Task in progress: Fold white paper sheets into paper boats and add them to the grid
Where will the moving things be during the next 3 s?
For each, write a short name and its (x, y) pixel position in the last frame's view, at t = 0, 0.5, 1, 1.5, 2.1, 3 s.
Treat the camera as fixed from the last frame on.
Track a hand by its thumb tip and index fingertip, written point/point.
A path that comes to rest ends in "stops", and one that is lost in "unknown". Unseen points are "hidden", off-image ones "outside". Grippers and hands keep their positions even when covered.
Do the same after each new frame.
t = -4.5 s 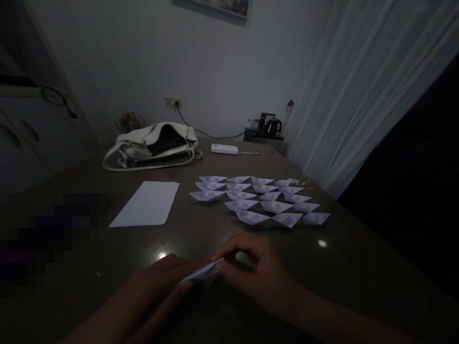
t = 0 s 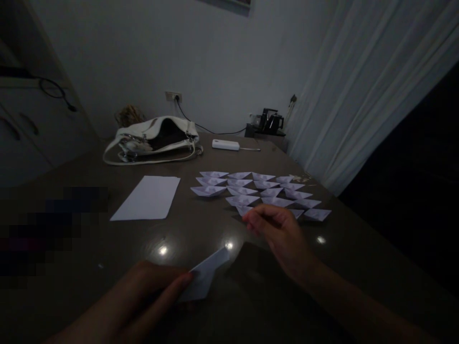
folded white paper: hidden (207, 260) (202, 276) (211, 277) (213, 295) (201, 265)
right hand: (240, 219)/(237, 225) (201, 280)/(191, 281) (199, 288)/(200, 280) (205, 268)/(209, 259) (206, 294)/(221, 279) (206, 272)/(215, 269)

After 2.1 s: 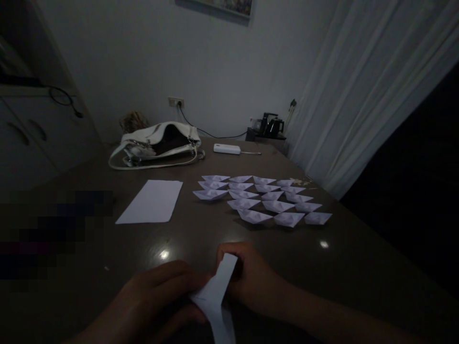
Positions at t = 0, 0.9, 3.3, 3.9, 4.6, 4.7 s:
folded white paper: (216, 296) (204, 266) (208, 292) (206, 307) (205, 299) (203, 289)
left hand: (208, 310)/(216, 287) (206, 285)/(212, 280) (195, 297)/(192, 305) (197, 304)/(195, 296) (195, 290)/(193, 302) (194, 292)/(196, 305)
right hand: (208, 296)/(223, 281) (209, 273)/(217, 271) (205, 299)/(205, 295) (202, 305)/(199, 283) (208, 291)/(199, 272) (200, 303)/(199, 287)

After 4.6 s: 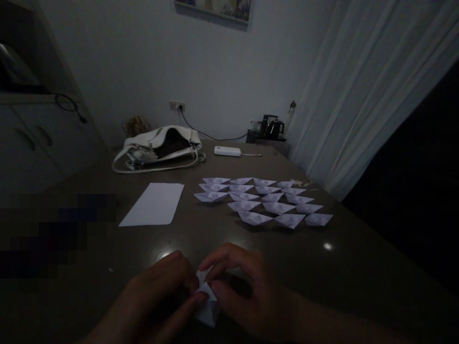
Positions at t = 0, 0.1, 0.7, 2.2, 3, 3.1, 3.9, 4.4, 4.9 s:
folded white paper: (207, 300) (205, 290) (222, 293) (203, 312) (199, 319) (199, 321) (201, 293) (200, 285) (199, 291)
left hand: (197, 291)/(195, 303) (196, 293)/(197, 306) (193, 298)/(214, 290) (202, 288)/(199, 288) (199, 290)/(200, 286) (196, 293)/(198, 292) (194, 285)/(207, 292) (198, 275)/(197, 286) (204, 275)/(205, 266)
right hand: (209, 292)/(200, 273) (202, 303)/(200, 287) (235, 259)/(232, 268) (204, 306)/(208, 291) (208, 299)/(207, 299) (208, 301)/(207, 300) (202, 292)/(206, 280) (202, 284)/(211, 293) (203, 292)/(202, 271)

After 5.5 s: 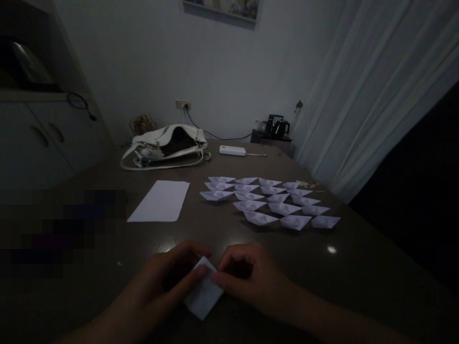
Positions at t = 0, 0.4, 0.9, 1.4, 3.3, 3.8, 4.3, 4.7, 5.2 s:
folded white paper: (204, 290) (203, 314) (213, 287) (222, 279) (215, 251) (214, 247) (215, 241) (215, 249) (212, 227)
left hand: (206, 268)/(209, 263) (211, 282)/(209, 296) (210, 265)/(201, 288) (218, 274)/(206, 282) (215, 249)/(205, 265) (215, 243)/(204, 265) (215, 238)/(207, 260) (214, 244)/(216, 253) (220, 213)/(212, 219)
right hand: (211, 281)/(218, 286) (208, 292)/(217, 302) (220, 262)/(227, 274) (219, 264)/(228, 268) unknown

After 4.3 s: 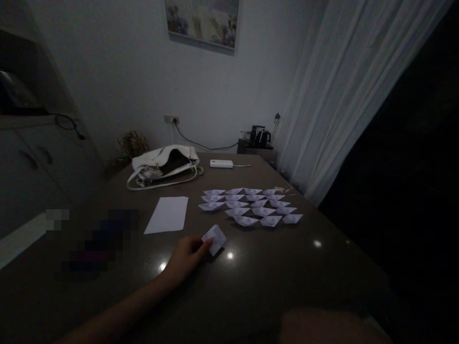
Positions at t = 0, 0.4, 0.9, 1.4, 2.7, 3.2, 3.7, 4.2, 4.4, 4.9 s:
folded white paper: (214, 240) (216, 245) (211, 230) (217, 233) (216, 226) (217, 224) (209, 232) (209, 246) stops
left hand: (215, 238)/(210, 254) (215, 240)/(216, 248) (217, 220)/(211, 225) (219, 226)/(218, 239) (210, 222)/(210, 227) (210, 221)/(208, 227) (208, 231)/(205, 234) (203, 247)/(203, 252) (203, 246)/(205, 251) (203, 239)/(203, 242)
right hand: (274, 324)/(270, 312) (216, 226)/(214, 218) (210, 230)/(212, 241) (212, 235)/(212, 245) (221, 223)/(220, 219) (222, 220)/(223, 218) (214, 231)/(218, 233) (216, 249)/(217, 254) (217, 244)/(216, 251) (214, 239)/(215, 240)

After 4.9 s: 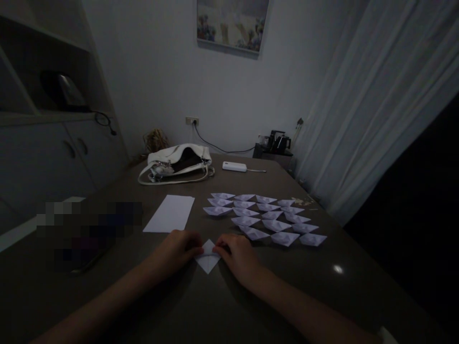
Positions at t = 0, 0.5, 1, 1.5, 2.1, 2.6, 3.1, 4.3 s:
folded white paper: (208, 257) (208, 255) (210, 256) (213, 259) (216, 250) (218, 246) (217, 245) (208, 246)
left hand: (202, 248)/(201, 251) (201, 248)/(202, 250) (208, 252)/(205, 248) (210, 254)/(208, 250) (209, 247)/(212, 244) (208, 243)/(211, 241) (209, 239)/(206, 247) (216, 241)/(211, 250)
right hand: (215, 249)/(215, 251) (215, 247)/(216, 246) (217, 247)/(216, 246) (214, 245)/(214, 247) (218, 237)/(217, 241) (222, 233)/(221, 236) (222, 232)/(220, 237) (212, 244)/(213, 249)

